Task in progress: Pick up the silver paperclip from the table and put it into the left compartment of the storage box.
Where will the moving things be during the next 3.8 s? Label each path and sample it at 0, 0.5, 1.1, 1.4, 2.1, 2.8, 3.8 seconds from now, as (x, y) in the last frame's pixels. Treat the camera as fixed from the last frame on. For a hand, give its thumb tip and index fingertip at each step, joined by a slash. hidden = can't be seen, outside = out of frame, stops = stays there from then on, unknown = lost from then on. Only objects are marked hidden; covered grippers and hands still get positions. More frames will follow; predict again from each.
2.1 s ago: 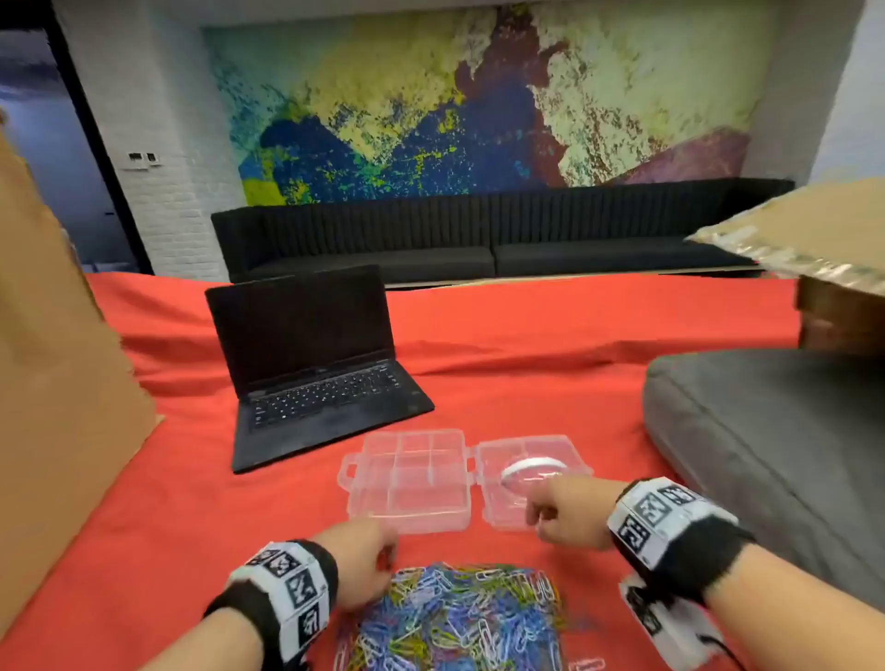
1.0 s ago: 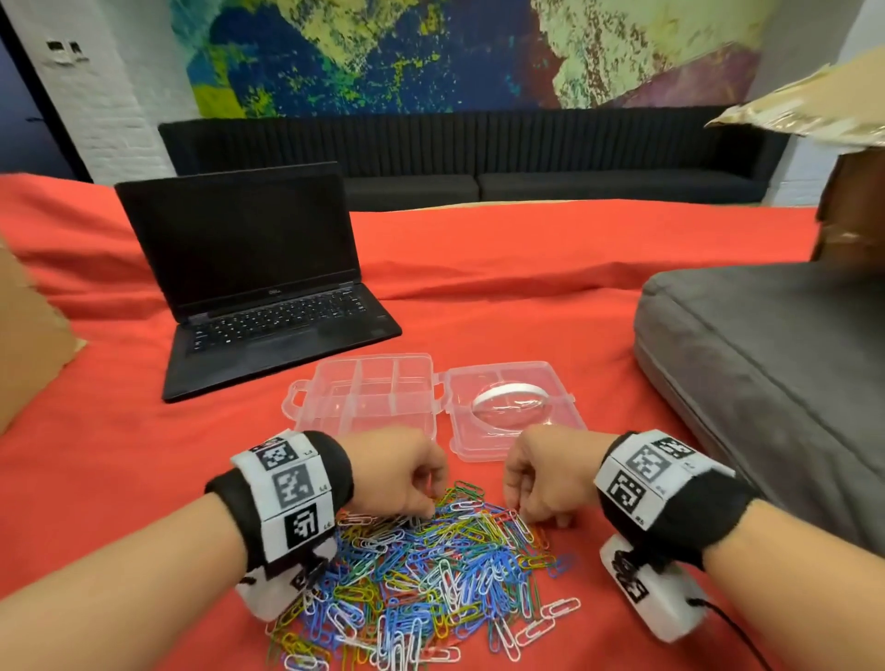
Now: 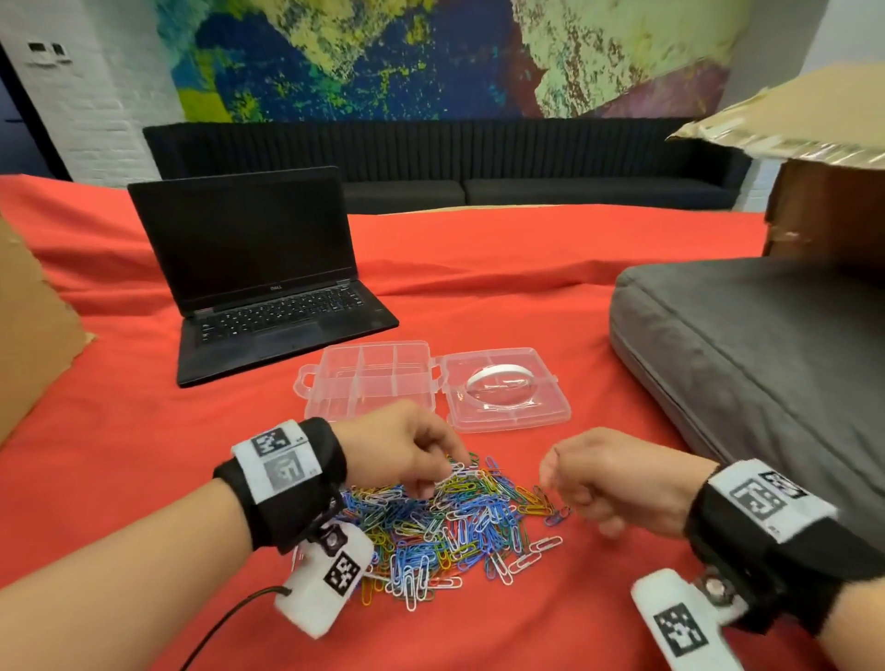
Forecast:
left hand: (443, 471)/(463, 468) (477, 461)/(435, 481) (427, 560)/(422, 566) (415, 527)/(400, 531) (397, 613)/(396, 596) (388, 555)/(382, 569) (405, 579)/(395, 581)
right hand: (556, 482)/(543, 494) (551, 548)/(559, 549) (528, 551)/(538, 563) (536, 573)/(555, 587) (493, 578)/(528, 582) (509, 551)/(530, 560) (468, 523)/(497, 547)

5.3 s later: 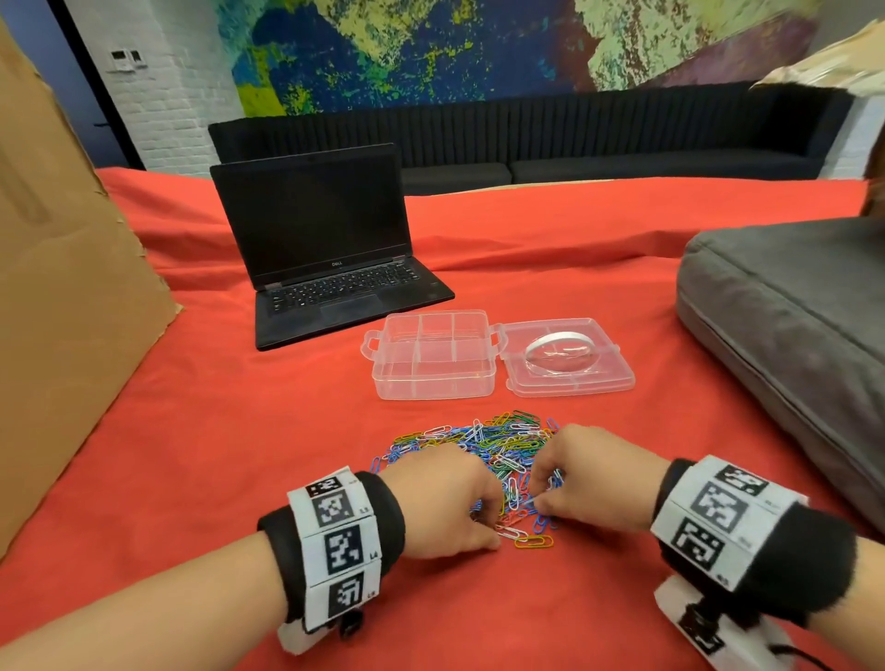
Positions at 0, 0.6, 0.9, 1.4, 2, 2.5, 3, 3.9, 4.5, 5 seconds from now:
bunch of silver paperclips: hidden (643, 446) (643, 445) (644, 444) (644, 442) (634, 444) (624, 446) hidden hidden hidden
left hand: (508, 535)/(495, 521) (519, 519)/(508, 518) (502, 491)/(497, 502) (483, 459)/(472, 462) (508, 424)/(482, 447) (498, 483)/(488, 489) (506, 463)/(503, 462) (481, 386)/(474, 420) (492, 462)/(487, 453) (488, 447)/(480, 454)
right hand: (533, 496)/(529, 497) (599, 410)/(616, 432) (599, 445)/(584, 465) (572, 476)/(596, 482) (595, 421)/(605, 433) (588, 474)/(604, 483) (601, 420)/(605, 433) (555, 464)/(563, 477) (563, 448)/(562, 457) (560, 479)/(572, 489)

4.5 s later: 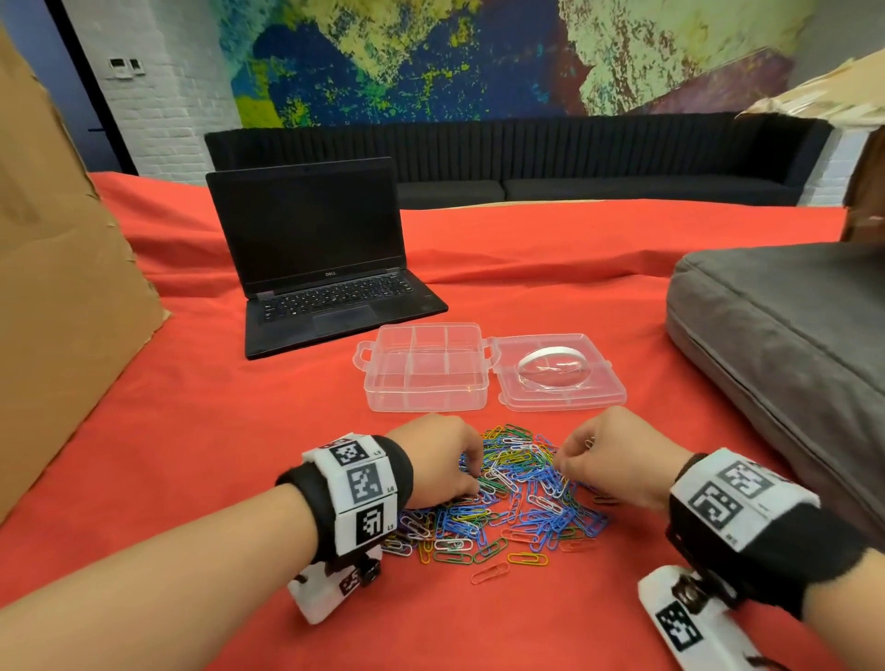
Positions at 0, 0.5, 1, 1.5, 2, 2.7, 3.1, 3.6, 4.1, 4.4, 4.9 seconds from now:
bunch of silver paperclips: hidden hidden (574, 443) hidden hidden (636, 433) (630, 433) (623, 434) hidden hidden hidden
bunch of silver paperclips: hidden (455, 445) (450, 430) (445, 411) (441, 416) (441, 417) (440, 417) (442, 415) (443, 413) (444, 412) (450, 405)
left hand: (484, 477)/(478, 468) (480, 461)/(472, 468) (454, 452)/(447, 456) (455, 366)/(459, 401) (467, 406)/(489, 392) (491, 458)/(479, 460) (461, 408)/(460, 407) (511, 472)/(501, 464) (497, 430)/(486, 441) (473, 392)/(468, 394) (473, 379)/(468, 387)
right hand: (556, 463)/(554, 472) (553, 495)/(565, 505) (548, 439)/(568, 439) (556, 433)/(560, 458) (581, 473)/(596, 485) (592, 427)/(608, 427) (529, 473)/(541, 490) (579, 424)/(601, 425) (547, 474)/(576, 488) (577, 469)/(592, 487) (564, 483)/(566, 487)

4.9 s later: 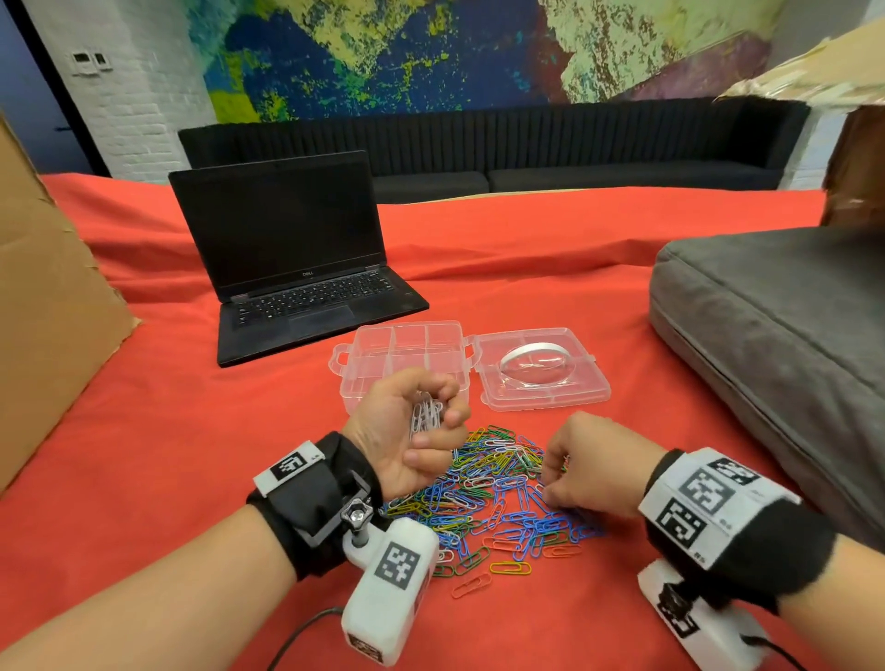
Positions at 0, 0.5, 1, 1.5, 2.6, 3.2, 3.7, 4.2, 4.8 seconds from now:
left hand: (449, 383)/(444, 393) (482, 474)/(473, 473) (474, 421)/(465, 431) (462, 392)/(456, 404) (478, 477)/(474, 476) (478, 483)/(475, 472) (472, 479)/(469, 475) (467, 497)/(456, 491) (460, 435)/(442, 446)
right hand: (548, 486)/(551, 490) (566, 490)/(577, 492) (576, 487)/(584, 495) (575, 504)/(582, 496) (552, 454)/(540, 465) (552, 488)/(557, 489) (536, 467)/(545, 474) (570, 424)/(566, 421) (542, 467)/(538, 472)

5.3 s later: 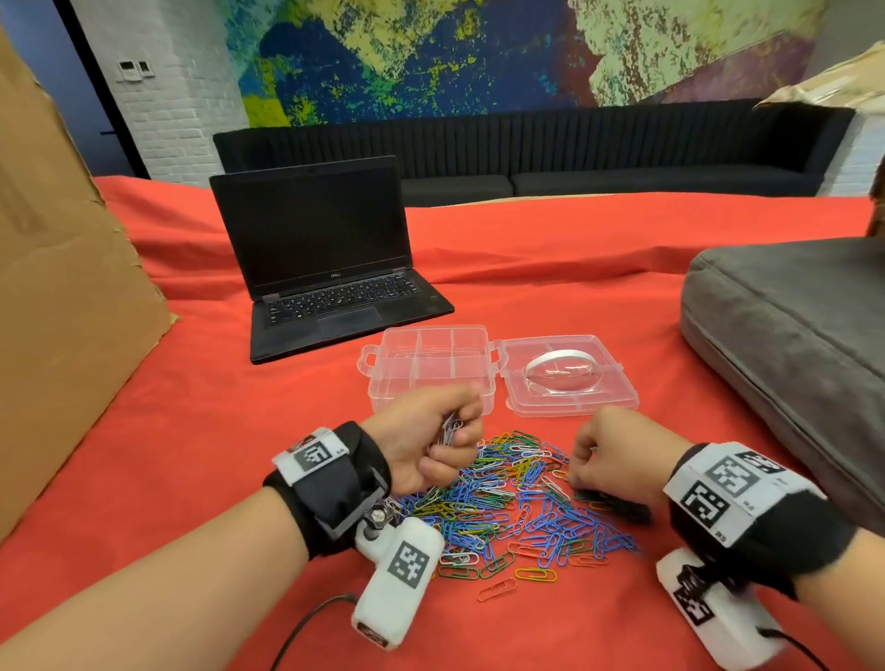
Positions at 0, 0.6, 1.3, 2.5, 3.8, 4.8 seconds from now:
bunch of silver paperclips: hidden hidden (636, 430) (633, 421) (602, 411) (594, 418)
bunch of silver paperclips: (449, 429) hidden hidden hidden (421, 423) hidden
left hand: (481, 392)/(468, 418) (508, 486)/(500, 479) (504, 434)/(491, 444) (532, 442)/(521, 436) (445, 410)/(439, 411) (447, 447)/(444, 454)
right hand: (571, 470)/(584, 481) (585, 476)/(591, 487) (615, 414)/(612, 413) (616, 391)/(619, 405) (562, 408)/(582, 404) (499, 447)/(513, 452)

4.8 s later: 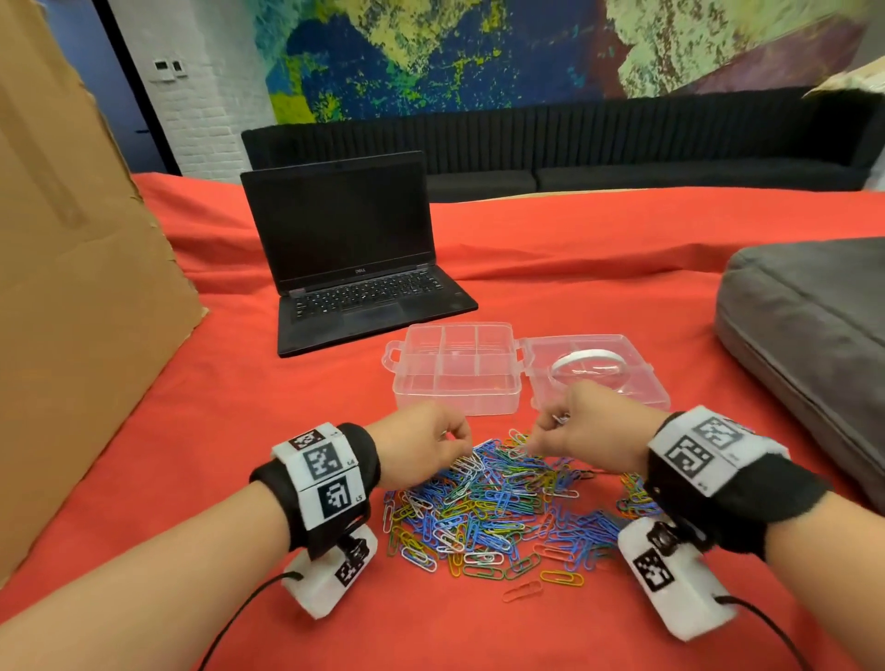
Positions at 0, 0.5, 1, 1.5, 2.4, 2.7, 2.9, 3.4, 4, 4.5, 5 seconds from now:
bunch of silver paperclips: (627, 420) (622, 424) hidden hidden (625, 444) (625, 439) (641, 427) (604, 466) hidden hidden (586, 461)
left hand: (472, 445)/(469, 452) (482, 453)/(477, 455) (493, 502)/(487, 489) (494, 485)/(486, 480) (505, 468)/(495, 476) (514, 488)/(509, 483) (518, 495)/(509, 471) (500, 473)/(484, 477) (510, 491)/(508, 479) (497, 488)/(495, 493) (485, 492)/(484, 501)
right hand: (525, 446)/(540, 452) (618, 409)/(602, 411) (561, 487)/(565, 500) (571, 492)/(571, 493) (592, 432)/(604, 437) (587, 418)/(604, 430) (603, 399)/(619, 412) (566, 450)/(542, 458) (529, 443)/(555, 478) (552, 472)/(556, 497) (540, 479)/(552, 509)

